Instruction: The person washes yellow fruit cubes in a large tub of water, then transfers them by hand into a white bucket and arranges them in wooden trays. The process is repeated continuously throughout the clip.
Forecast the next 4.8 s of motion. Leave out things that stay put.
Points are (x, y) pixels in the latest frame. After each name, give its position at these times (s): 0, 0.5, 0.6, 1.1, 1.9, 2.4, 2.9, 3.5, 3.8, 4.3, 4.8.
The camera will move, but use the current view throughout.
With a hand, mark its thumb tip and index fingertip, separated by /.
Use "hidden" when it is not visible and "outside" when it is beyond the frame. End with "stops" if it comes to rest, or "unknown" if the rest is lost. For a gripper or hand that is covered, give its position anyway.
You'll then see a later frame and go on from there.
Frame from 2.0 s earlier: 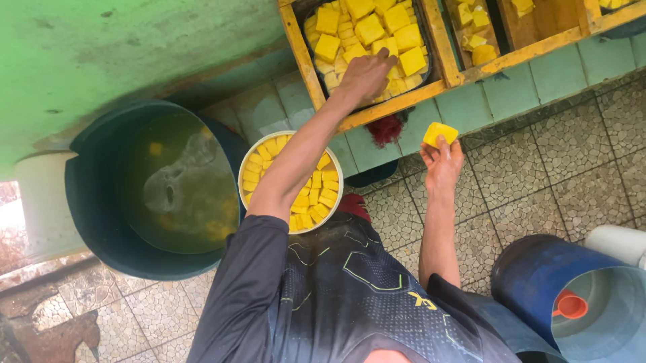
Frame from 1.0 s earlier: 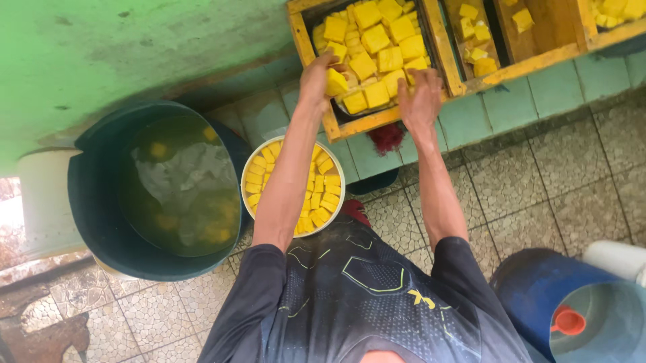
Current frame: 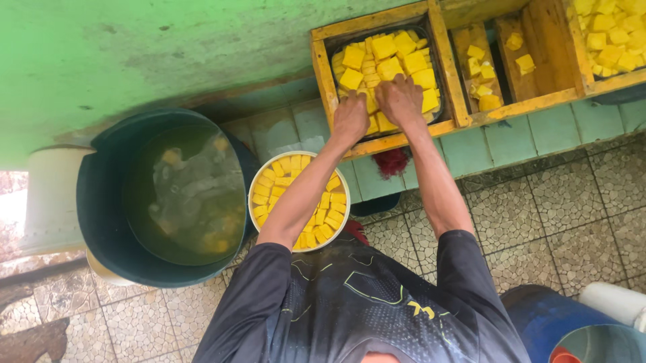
small yellow scrap: hidden (304, 157) (289, 170) hidden hidden hidden hidden hidden hidden hidden hidden
handful of yellow cubes: hidden hidden hidden hidden hidden hidden hidden hidden (203, 198) (217, 125) (300, 60)
handful of yellow cubes: hidden hidden hidden hidden hidden hidden hidden hidden hidden (225, 221) (183, 218)
left hand: (361, 111)/(362, 99) (312, 150)/(310, 142) (297, 164)/(294, 157) (262, 205)/(260, 199) (265, 215)/(262, 209) (198, 281)/(194, 279) (229, 235)/(224, 228) (233, 215)/(223, 207) (236, 211)/(230, 203) (223, 209)/(223, 207) (183, 215)/(187, 206)
right hand: (376, 92)/(383, 87) (348, 83)/(365, 80) (349, 84)/(363, 81) (341, 64)/(361, 48) (366, 57)/(373, 45) (238, 180)/(237, 175) (211, 208)/(213, 198) (233, 191)/(237, 184) (212, 198)/(214, 198) (225, 132)/(235, 116) (300, 71)/(310, 65)

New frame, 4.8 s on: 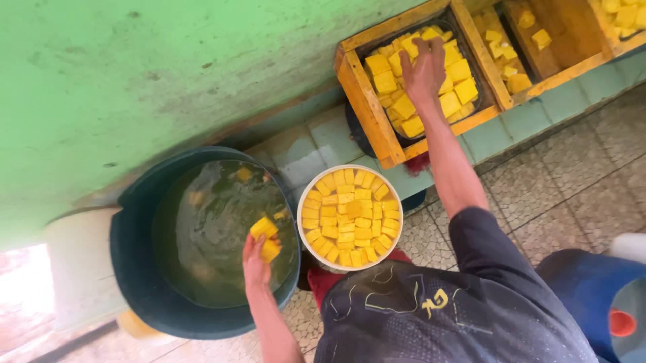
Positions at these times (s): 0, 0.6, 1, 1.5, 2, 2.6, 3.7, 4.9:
handful of yellow cubes: (265, 238) (374, 164) (361, 185) (369, 161) (401, 108) hidden hidden hidden
yellow square cube: hidden hidden hidden hidden (441, 136) (415, 103) (392, 106) hidden
left hand: (267, 235)/(265, 224) (378, 147)/(375, 139) (362, 168)/(363, 166) (376, 155)/(366, 139) (403, 115)/(393, 91) (397, 144)/(406, 116) (345, 189)/(342, 179) (227, 244)/(212, 243)
right hand: (402, 61)/(411, 54) (417, 97)/(422, 83) (407, 87)/(408, 75) (405, 108)/(399, 104) (444, 144)/(445, 134) (420, 109)/(423, 92) (393, 112)/(396, 93) (243, 201)/(238, 187)

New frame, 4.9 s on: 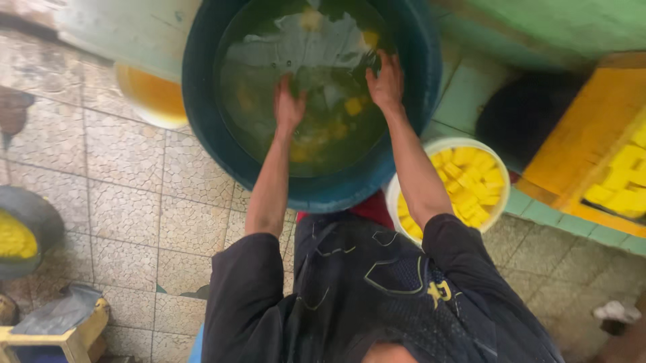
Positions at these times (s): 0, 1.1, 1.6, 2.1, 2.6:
handful of yellow cubes: hidden (373, 80) (412, 121) (551, 235) (637, 242)
handful of yellow cubes: hidden hidden hidden (381, 144) (537, 217)
left hand: (303, 94)/(287, 76) (368, 114)/(369, 92) (370, 123)/(369, 110) (386, 141)/(382, 125) (546, 217)/(548, 193)
right hand: (368, 74)/(380, 54) (372, 76)/(375, 71) (420, 129)/(413, 107) (552, 232)/(549, 222) outside

